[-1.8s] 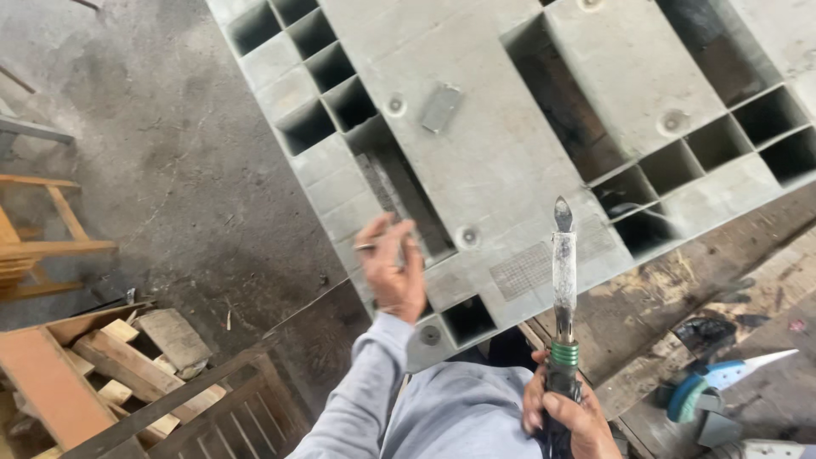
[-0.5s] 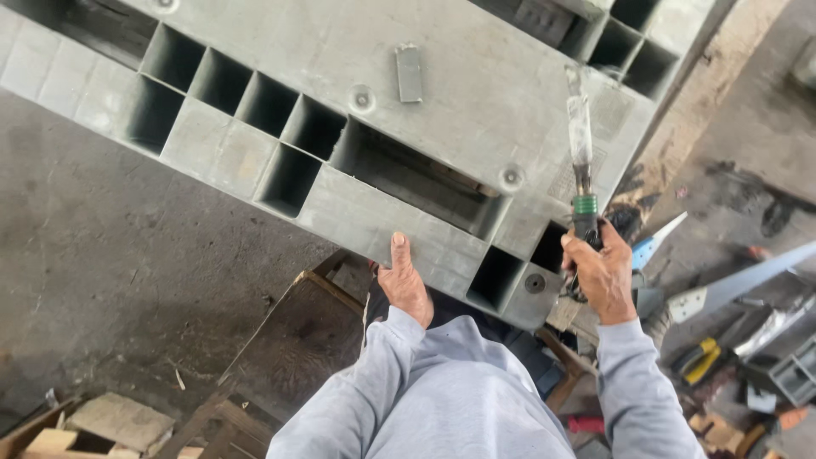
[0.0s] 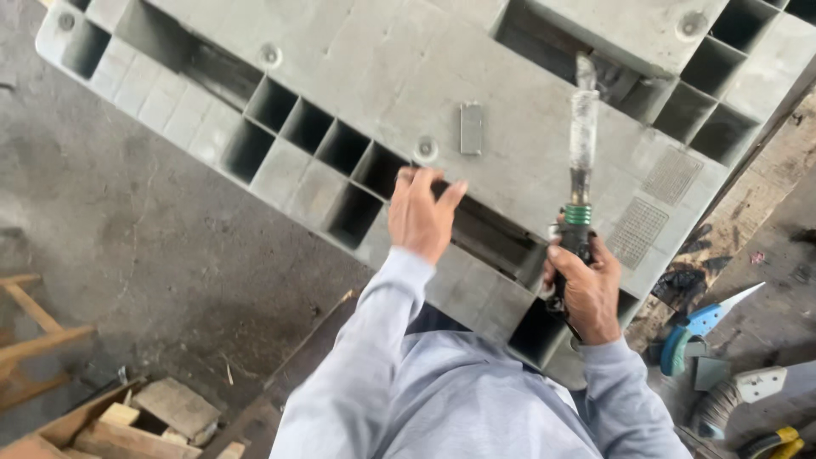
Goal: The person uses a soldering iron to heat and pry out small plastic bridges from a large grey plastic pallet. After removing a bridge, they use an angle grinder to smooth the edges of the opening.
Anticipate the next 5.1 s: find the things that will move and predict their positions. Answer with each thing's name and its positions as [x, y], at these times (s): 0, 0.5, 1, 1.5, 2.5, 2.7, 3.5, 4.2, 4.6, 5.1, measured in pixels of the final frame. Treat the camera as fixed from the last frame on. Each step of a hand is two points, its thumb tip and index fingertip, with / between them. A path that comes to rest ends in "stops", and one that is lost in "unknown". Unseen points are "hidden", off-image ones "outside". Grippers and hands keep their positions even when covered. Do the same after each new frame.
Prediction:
soldering iron with green and black handle: [580, 198] [562, 180] [561, 173] [550, 184] [562, 187] [561, 185] [557, 183] [548, 204] [498, 330] [501, 339]
small flat grey plastic piece: [471, 129] [472, 156] [390, 186] [380, 208] [400, 206] [401, 207] [400, 194] [391, 200] [395, 194] [402, 200]
left hand: [465, 185]/[439, 179] [471, 169]/[457, 157] [373, 186]/[389, 175] [375, 202]/[372, 221] [395, 200]/[384, 205] [397, 201]/[384, 205] [397, 202]/[381, 212] [389, 203]/[378, 213] [384, 195]/[394, 194] [390, 194]/[403, 202]
right hand: [555, 250]/[560, 223] [536, 231]/[545, 212] [537, 227]/[542, 218] [530, 232]/[536, 212] [534, 234]/[540, 211] [534, 233]/[541, 210] [531, 232]/[535, 218] [531, 264]/[541, 238] [520, 384]/[520, 356] [534, 386]/[520, 366]

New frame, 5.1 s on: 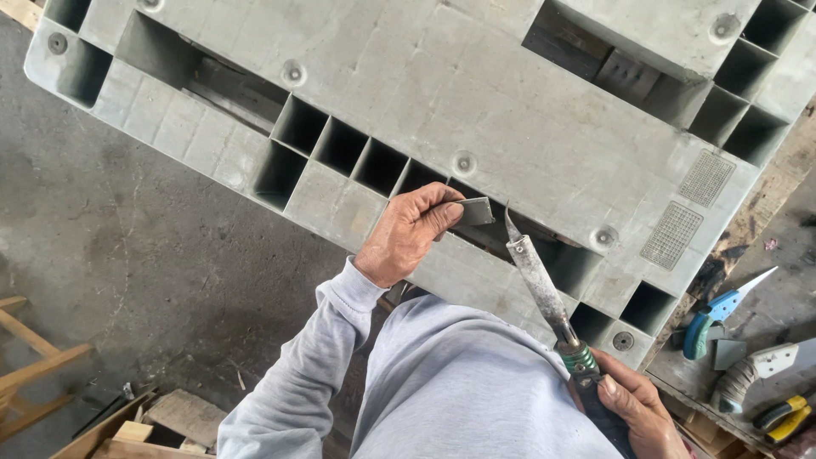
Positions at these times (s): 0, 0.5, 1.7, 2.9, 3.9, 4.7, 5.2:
soldering iron with green and black handle: [566, 334] [558, 341] outside outside stops
small flat grey plastic piece: [472, 212] [476, 218] [795, 402] outside outside outside outside
left hand: [461, 208]/[471, 213] [464, 210]/[473, 219] [783, 406]/[787, 395] outside outside outside outside
right hand: [607, 378]/[581, 356] [594, 378]/[567, 355] outside outside outside outside outside

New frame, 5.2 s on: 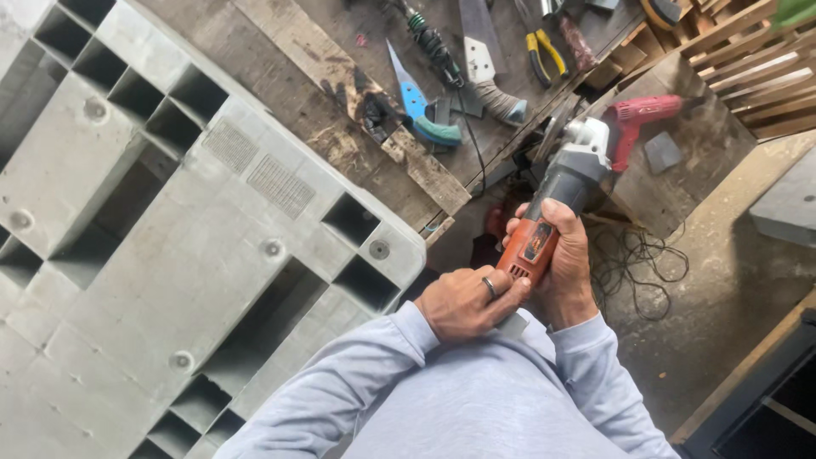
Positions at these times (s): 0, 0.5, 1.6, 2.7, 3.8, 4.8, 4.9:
small flat grey plastic piece: [513, 325] hidden [400, 174] [398, 169] [412, 173] stops
orange and black angle grinder: [557, 200] [417, 346] [333, 319] [316, 311] [311, 337] stops
left hand: [502, 307]/[528, 287] outside [401, 186]/[394, 188] [398, 171]/[393, 173] [408, 175]/[403, 180] stops
right hand: [552, 206]/[530, 211] [514, 242]/[498, 238] [517, 235]/[493, 215] [484, 252]/[471, 251] [498, 245]/[481, 242] stops

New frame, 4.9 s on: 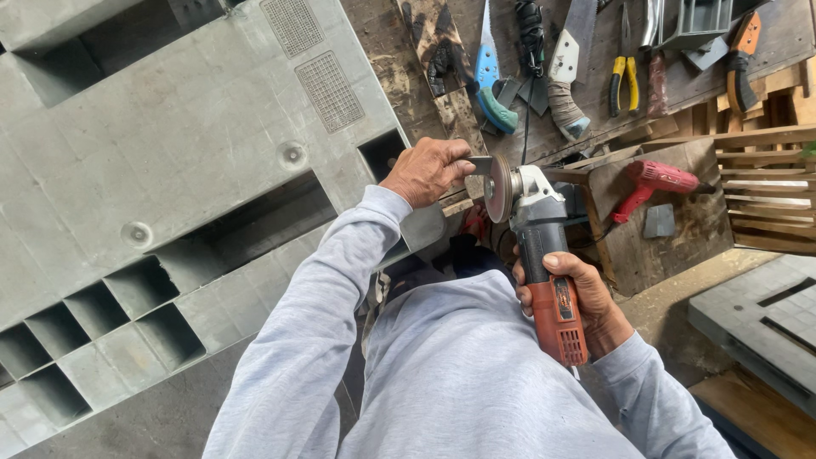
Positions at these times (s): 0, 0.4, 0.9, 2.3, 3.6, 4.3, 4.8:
small flat grey plastic piece: [477, 166] [478, 163] [478, 165] [383, 209] [158, 309] [137, 337] [141, 335]
orange and black angle grinder: [546, 255] [544, 259] [552, 254] [484, 303] [405, 220] [316, 213] [313, 209]
left hand: [474, 165]/[465, 171] [474, 165]/[463, 170] [474, 164]/[464, 170] [372, 221]/[373, 205] [163, 317]/[169, 309] [138, 343]/[137, 346] [146, 342]/[142, 344]
right hand: [550, 259]/[519, 252] [550, 261]/[519, 256] [557, 258]/[526, 249] [505, 307]/[456, 287] [411, 224]/[400, 224] [329, 228]/[316, 222] [325, 223]/[314, 215]

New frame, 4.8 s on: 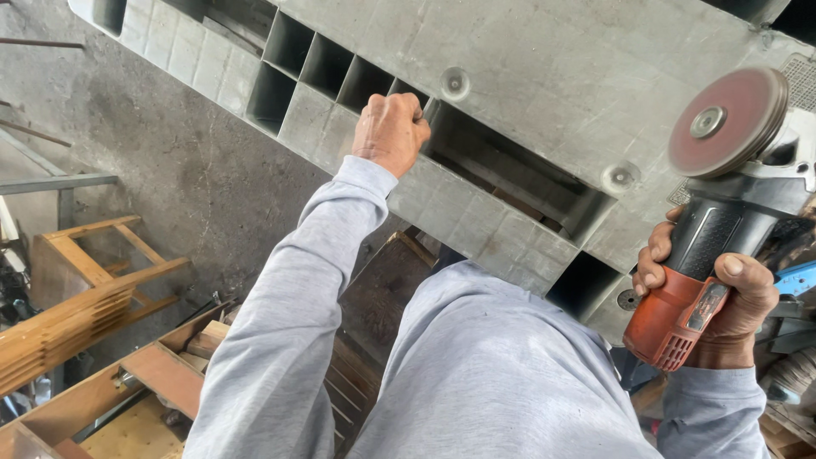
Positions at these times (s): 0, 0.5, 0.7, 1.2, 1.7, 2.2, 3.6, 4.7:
orange and black angle grinder: [711, 236] [716, 232] [716, 232] [718, 232] [726, 236] [722, 239] [736, 246] outside
left hand: [423, 121]/[417, 118] [425, 128]/[414, 122] [430, 127]/[418, 127] [434, 122]/[420, 132] [432, 117]/[412, 104] [433, 112]/[419, 113] [442, 107]/[420, 98] [702, 419]/[793, 446]
right hand: [723, 265]/[680, 229] [729, 264]/[684, 227] [730, 265]/[684, 227] [730, 258]/[685, 221] [739, 267]/[692, 224] [735, 264]/[690, 225] [745, 274]/[700, 231] outside

